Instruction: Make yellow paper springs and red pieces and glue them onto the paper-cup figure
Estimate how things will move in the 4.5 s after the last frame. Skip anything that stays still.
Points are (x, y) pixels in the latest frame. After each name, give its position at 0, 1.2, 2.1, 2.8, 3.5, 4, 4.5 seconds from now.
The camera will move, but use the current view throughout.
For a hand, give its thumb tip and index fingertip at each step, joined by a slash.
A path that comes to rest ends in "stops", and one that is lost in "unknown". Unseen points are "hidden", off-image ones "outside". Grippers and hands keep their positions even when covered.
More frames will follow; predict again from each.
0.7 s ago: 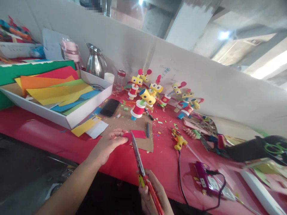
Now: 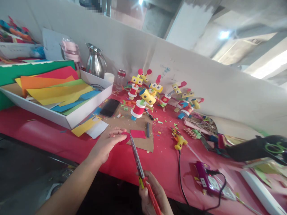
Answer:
scissors with red and yellow handles: hidden (160, 165) (163, 150) (167, 153) stops
yellow hot glue gun: (180, 141) (180, 141) (180, 141) (184, 139) (181, 134) (150, 135) (140, 135)
red paper circle: (125, 138) (122, 135) hidden hidden (134, 121) (126, 131) (126, 132)
left hand: (127, 135)/(125, 134) (122, 132)/(123, 132) (124, 147)/(128, 152) (119, 152)/(118, 158) (133, 121)/(131, 122) (126, 129)/(126, 129) (125, 131)/(125, 130)

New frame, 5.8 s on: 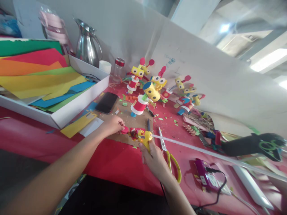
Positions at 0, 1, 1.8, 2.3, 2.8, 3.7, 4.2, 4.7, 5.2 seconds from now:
yellow hot glue gun: (143, 137) (182, 131) (180, 134) stops
red paper circle: (125, 129) (126, 122) (153, 123) (175, 86) (157, 78) (153, 81) stops
left hand: (123, 129)/(124, 129) (126, 121)/(125, 122) (153, 124)/(148, 123) (156, 89)/(156, 81) (150, 89)/(150, 83) (150, 89)/(149, 82) (149, 89)/(150, 82) (149, 88)/(148, 83) (149, 89)/(147, 82)
right hand: (140, 143)/(141, 144) (177, 131)/(177, 138) (159, 131)/(155, 126) (183, 85)/(180, 85) (163, 74)/(161, 77) (159, 78)/(158, 80) (159, 77)/(157, 80) (158, 80)/(157, 79) (154, 82)/(156, 76)

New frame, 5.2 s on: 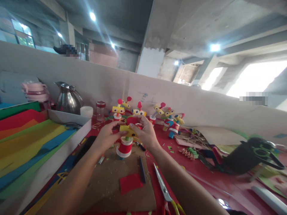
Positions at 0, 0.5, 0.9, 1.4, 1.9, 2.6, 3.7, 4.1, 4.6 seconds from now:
left hand: (127, 131)/(126, 123) (126, 131)/(126, 124) (126, 130)/(125, 123) (125, 129)/(124, 120) (116, 123)/(114, 122) (121, 134)/(120, 132) (121, 133)/(119, 133) (122, 134)/(120, 131) (121, 134)/(120, 131)
right hand: (130, 124)/(131, 118) (135, 124)/(136, 119) (151, 119)/(146, 125) (137, 131)/(136, 131) (138, 132)/(135, 131) (139, 129)/(135, 131) (139, 133)/(135, 133) (143, 134)/(139, 133) (146, 138)/(143, 134)

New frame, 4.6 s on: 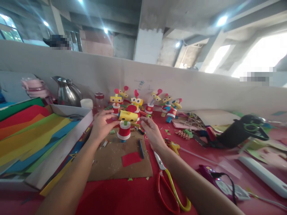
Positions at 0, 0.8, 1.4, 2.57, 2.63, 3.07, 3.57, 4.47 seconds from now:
scissors with red and yellow handles: (163, 172) (163, 172) (163, 172) (163, 169) (163, 169) (169, 169) (162, 179) (138, 212)
red paper circle: (132, 109) (140, 114) (142, 119) hidden hidden hidden hidden hidden
red paper rectangle: (131, 159) (131, 159) (131, 159) (132, 160) (131, 160) (117, 153) (114, 164) (111, 167)
left hand: (119, 120)/(118, 117) (118, 119)/(120, 115) (104, 124)/(107, 121) (126, 159)/(130, 155) (126, 158)/(129, 155) (120, 155)/(115, 158) (115, 162)/(107, 167) (114, 167)/(107, 171)
right hand: (141, 121)/(139, 118) (139, 123)/(139, 120) (139, 125)/(141, 123) (167, 184)/(164, 169) (169, 190)/(166, 172) (174, 193)/(172, 169) unknown

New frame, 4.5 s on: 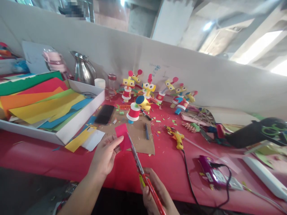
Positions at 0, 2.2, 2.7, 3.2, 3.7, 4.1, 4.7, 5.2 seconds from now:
scissors with red and yellow handles: (142, 173) (159, 165) stops
yellow hot glue gun: (177, 137) (177, 137) (177, 136) (179, 132) (156, 140) (154, 141) (153, 141) (152, 140)
red paper rectangle: (123, 137) (108, 133) stops
thin red paper strip: hidden (134, 148) (133, 140) stops
left hand: (125, 137)/(118, 140) (127, 141)/(128, 144) (128, 138)/(129, 140) stops
right hand: (145, 186)/(139, 174) (171, 147)/(171, 147) (179, 137)/(179, 142) (172, 140)/(175, 136) (153, 146)/(155, 141) (152, 148)/(154, 142) (152, 148)/(154, 143) (152, 146)/(154, 141)

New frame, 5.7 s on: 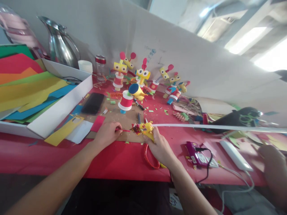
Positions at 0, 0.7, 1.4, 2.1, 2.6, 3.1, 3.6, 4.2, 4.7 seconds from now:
yellow hot glue gun: (145, 129) (144, 130) (158, 123) (162, 125) stops
thin red paper strip: (126, 130) (125, 131) (126, 131) (107, 67) (116, 73) (121, 75) (123, 77) hidden hidden
left hand: (121, 130)/(121, 131) (121, 129)/(121, 131) (121, 128)/(121, 130) (105, 70)/(100, 68) (115, 73)/(112, 74) (118, 75)/(118, 76) (120, 77)/(121, 78) (120, 81)/(123, 79) (120, 83)/(123, 81)
right hand: (145, 136)/(146, 131) (144, 136)/(146, 131) (156, 128)/(158, 129) (144, 107)/(152, 96) (137, 97)/(138, 88) (136, 92)/(134, 83) (136, 91)/(133, 84) stops

